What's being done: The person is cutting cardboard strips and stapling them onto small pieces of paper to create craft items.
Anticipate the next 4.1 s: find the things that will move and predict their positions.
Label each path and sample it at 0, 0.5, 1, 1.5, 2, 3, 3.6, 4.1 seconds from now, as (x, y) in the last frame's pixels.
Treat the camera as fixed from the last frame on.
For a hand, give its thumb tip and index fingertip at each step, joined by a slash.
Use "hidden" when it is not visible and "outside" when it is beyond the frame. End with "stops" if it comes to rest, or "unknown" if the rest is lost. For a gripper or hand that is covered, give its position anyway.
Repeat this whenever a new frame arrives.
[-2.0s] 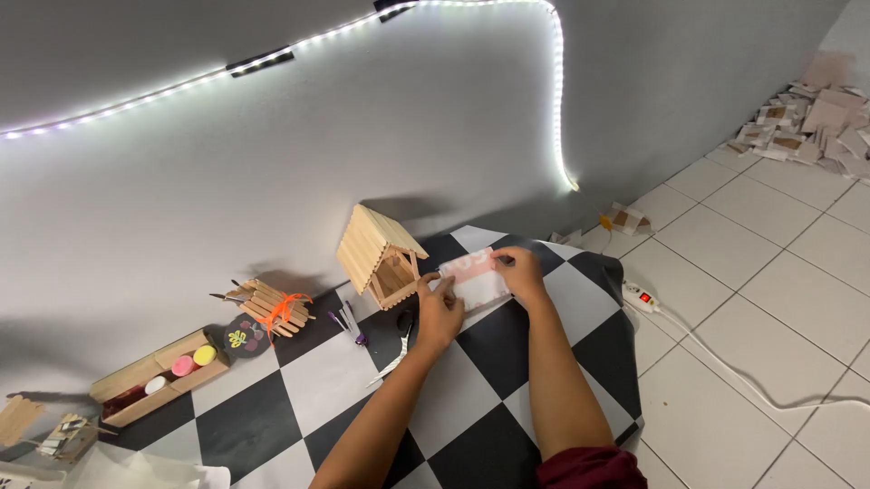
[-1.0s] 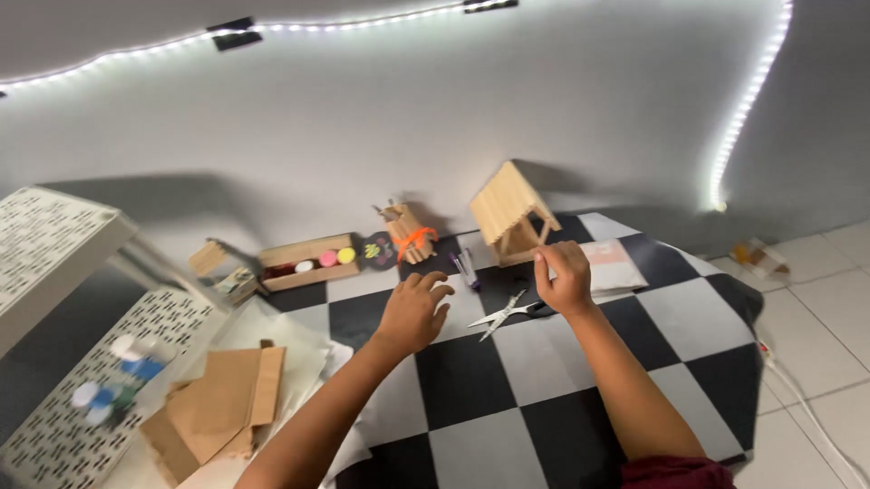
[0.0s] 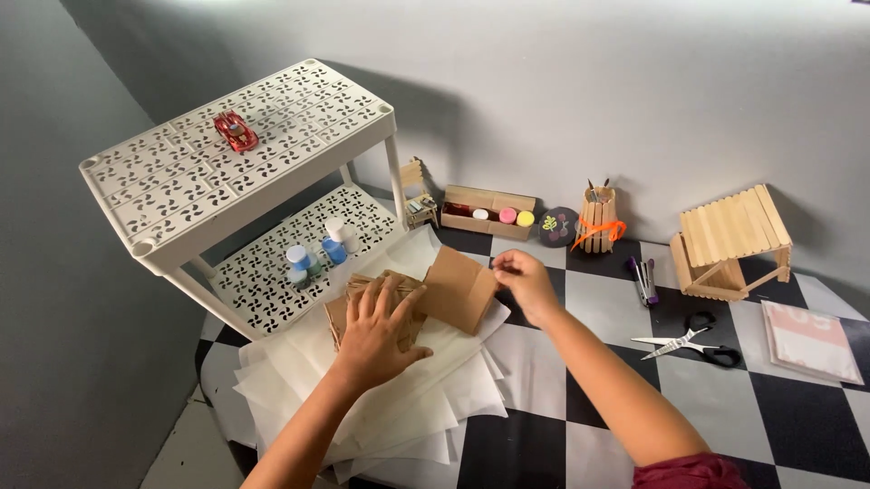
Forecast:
brown cardboard piece: (458, 289) (543, 315) (543, 315) (543, 315) (529, 322) (510, 296) (500, 286) (503, 284)
white paper sheet: hidden (430, 337) (417, 333) (472, 328) (451, 297) (487, 351) (484, 313) (481, 313)
black-handled scissors: (687, 342) (687, 342) (687, 342) (687, 342) (687, 342) (687, 342) (687, 342) (614, 312)
left hand: (429, 351)/(421, 286) (405, 355)/(411, 316) (385, 357)/(398, 320) (438, 322)/(430, 277) (418, 270)/(416, 265) (482, 306)/(480, 284) (474, 304)/(479, 280) (468, 309)/(473, 279)
right hand: (496, 274)/(493, 265) (450, 309)/(455, 312) (436, 295)/(443, 297) (497, 256)/(503, 262) (526, 314)/(532, 308) (503, 290)/(504, 278) (511, 294)/(525, 264) (639, 325)/(614, 312)

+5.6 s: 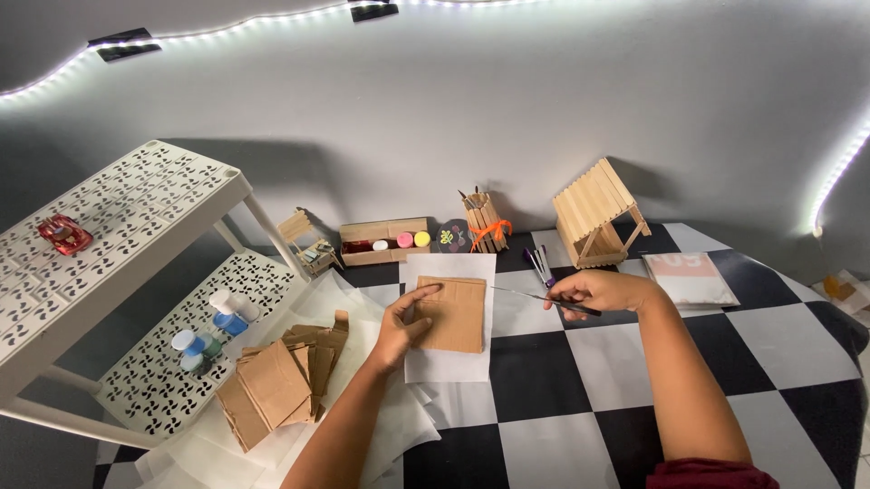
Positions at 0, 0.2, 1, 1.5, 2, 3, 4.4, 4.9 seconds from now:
brown cardboard piece: (451, 314) (450, 314) (451, 316) (425, 291) (428, 294) (422, 290) (428, 291) (429, 290)
white paper sheet: (450, 326) (449, 326) (450, 327) (422, 296) (426, 298) (419, 293) (426, 295) (426, 294)
black-handled scissors: (548, 299) (547, 296) (548, 297) (543, 306) (533, 319) (517, 309) (499, 314) (499, 314)
popsicle-stick brush holder with orange ribbon: (485, 223) (485, 223) (485, 223) (485, 223) (485, 223) (485, 223) (503, 215) (504, 217)
left hand: (433, 329)/(440, 290) (431, 327)/(440, 290) (429, 329)/(438, 292) (409, 310)/(401, 273) (414, 310)/(407, 274) (407, 307)/(397, 269) (414, 308)/(408, 270) (415, 308)/(409, 271)
right hand: (562, 318)/(554, 313) (559, 316)/(544, 304) (562, 309)/(543, 299) (558, 327)/(545, 315) (545, 337)/(528, 324) (539, 321)/(529, 303) (477, 252)/(487, 214) (485, 258)/(488, 221)

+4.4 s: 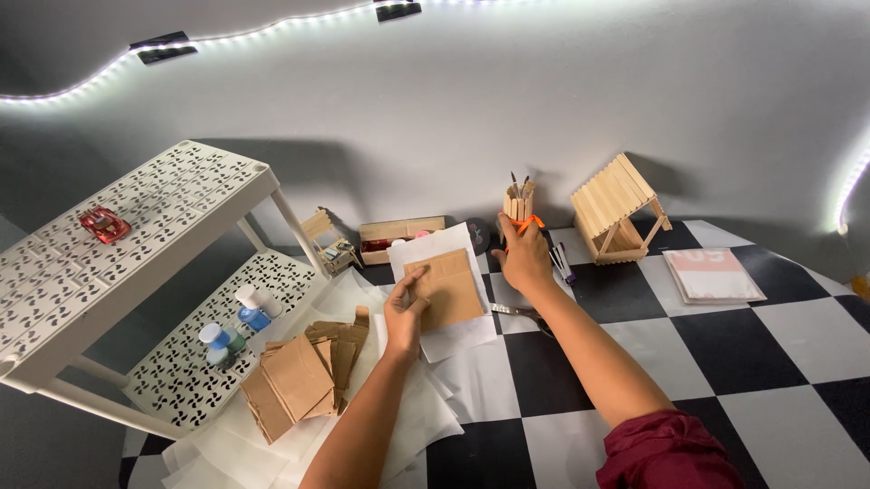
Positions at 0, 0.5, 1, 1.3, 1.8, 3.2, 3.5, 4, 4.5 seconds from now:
brown cardboard piece: (444, 289) (445, 289) (455, 296) (458, 295) (493, 308) (408, 253) (405, 253) (400, 251) (407, 250)
white paper sheet: (442, 293) (442, 293) (453, 301) (457, 300) (488, 309) (408, 298) stops
black-handled scissors: (519, 312) (519, 312) (519, 312) (519, 312) hidden (507, 331) (497, 334) (474, 332) (471, 332)
left hand: (430, 306)/(424, 269) (431, 306)/(425, 269) (440, 313)/(427, 265) (444, 312)/(404, 258) (430, 294)/(439, 263) (399, 277)/(376, 273) (393, 282)/(372, 281) (387, 277)/(364, 283) (393, 279)/(373, 277)
right hand: (492, 251)/(502, 215) (500, 257)/(503, 221) (514, 301)/(518, 299) (495, 308)/(496, 295) (515, 297)/(516, 291) (542, 346)/(524, 336) (519, 352)/(498, 331) (487, 350)/(478, 336) (481, 354)/(472, 336)

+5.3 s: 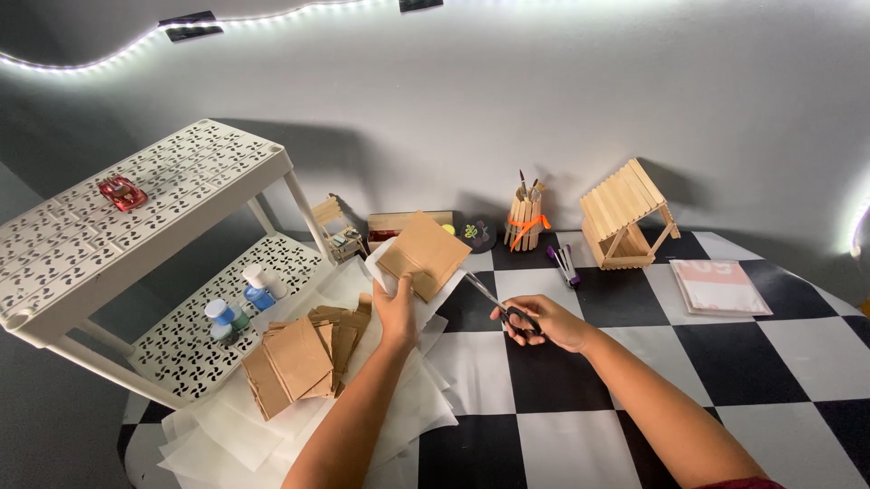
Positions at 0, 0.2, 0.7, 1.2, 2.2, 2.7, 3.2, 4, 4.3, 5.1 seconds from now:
brown cardboard piece: (424, 255) (420, 258) (421, 258) (426, 259) (475, 294) (468, 303) (477, 307) (478, 306) (486, 278) (457, 266)
white paper sheet: (421, 278) (420, 275) (421, 275) (424, 274) (486, 297) (480, 306) (477, 308) (476, 306) (485, 278) (456, 267)
black-handled scissors: (503, 307) (512, 299) (519, 295) (547, 302) (575, 296) stops
left hand: (408, 278)/(389, 264) (406, 280)/(388, 263) (405, 282)/(382, 263) (408, 283)/(390, 264) (450, 302)/(445, 283) (458, 310)/(452, 281) (463, 309)/(458, 300) (458, 301)/(456, 291) (413, 273)/(445, 266) (463, 313)/(441, 289)
right hand: (502, 313)/(505, 321) (514, 305)/(509, 309) (518, 304)/(511, 297) (563, 321)/(558, 303) (513, 294)/(512, 289) (509, 312)/(505, 282) (518, 318)/(509, 304) (515, 316)/(513, 302) (513, 302)/(518, 290) (529, 277)/(532, 267)

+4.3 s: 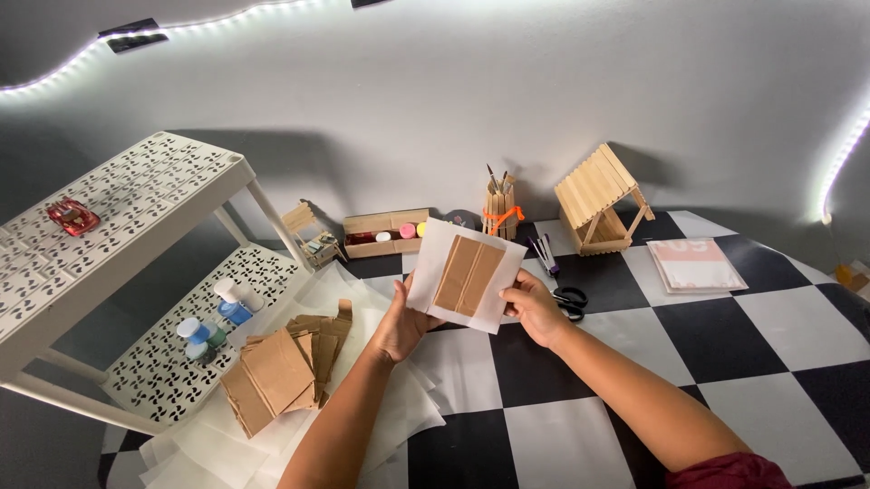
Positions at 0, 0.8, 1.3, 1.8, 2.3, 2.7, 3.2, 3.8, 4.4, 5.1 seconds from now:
brown cardboard piece: (468, 274) (439, 264) (430, 263) (426, 261) (448, 269) (448, 271) (450, 270) (432, 257) (477, 292) (469, 325)
white paper sheet: (466, 274) (437, 265) (430, 264) (427, 261) (450, 268) (448, 270) (450, 270) (435, 257) (480, 295) (465, 328)
purple stapler: (544, 253) (544, 253) (536, 265) (484, 297) (485, 311) (492, 302) (514, 282) (521, 275) (556, 274) (556, 274)
left hand: (393, 274)/(426, 265) (447, 310)/(425, 288) (446, 306)/(423, 279) (446, 302)/(425, 279) (457, 318)/(434, 289) (457, 317)/(436, 289) (452, 316)/(433, 290) (434, 297)/(418, 278) (442, 304)/(431, 276) (450, 307)/(444, 284)
right hand: (496, 296)/(500, 284) (510, 270)/(512, 260) (534, 274)/(542, 258) (475, 308)/(475, 295) (469, 313)/(479, 321) (477, 303)/(486, 311) (498, 279)/(495, 282) (510, 279)/(517, 264) (508, 273)/(501, 287) (491, 315)/(489, 310)

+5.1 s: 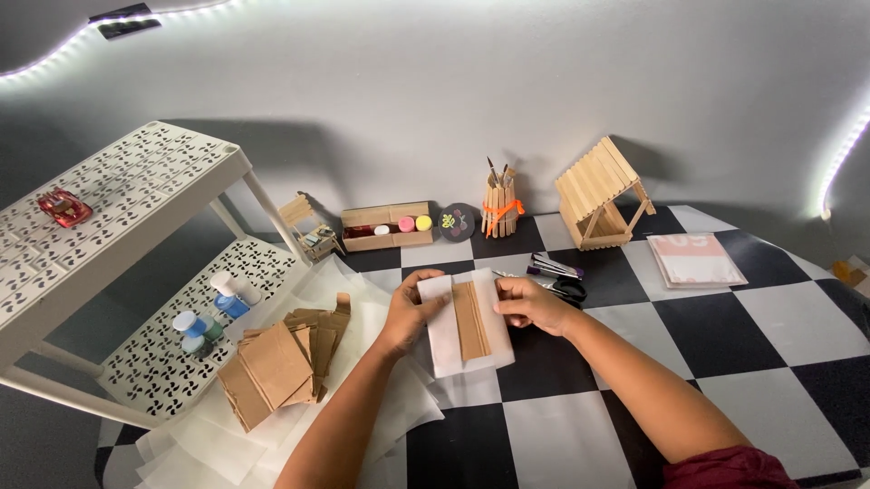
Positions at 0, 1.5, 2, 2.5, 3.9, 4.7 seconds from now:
brown cardboard piece: (470, 319) (444, 258) (459, 264) (463, 270) (459, 272) (439, 291)
white paper sheet: (466, 322) (442, 254) (457, 261) (464, 266) (458, 266) (445, 291)
purple stapler: (555, 266) (518, 267) (485, 304) (489, 309) (506, 284) (558, 277)
left hand: (452, 300)/(445, 277) (447, 291)/(436, 283) (465, 299)/(448, 283) (470, 306)/(445, 282) (448, 302)/(442, 292) (416, 271)/(399, 268)
right hand: (493, 309)/(491, 304) (513, 277)/(519, 255) (472, 313)/(471, 304) (473, 308)/(483, 319) (491, 275)/(495, 293) (510, 283)/(494, 263)

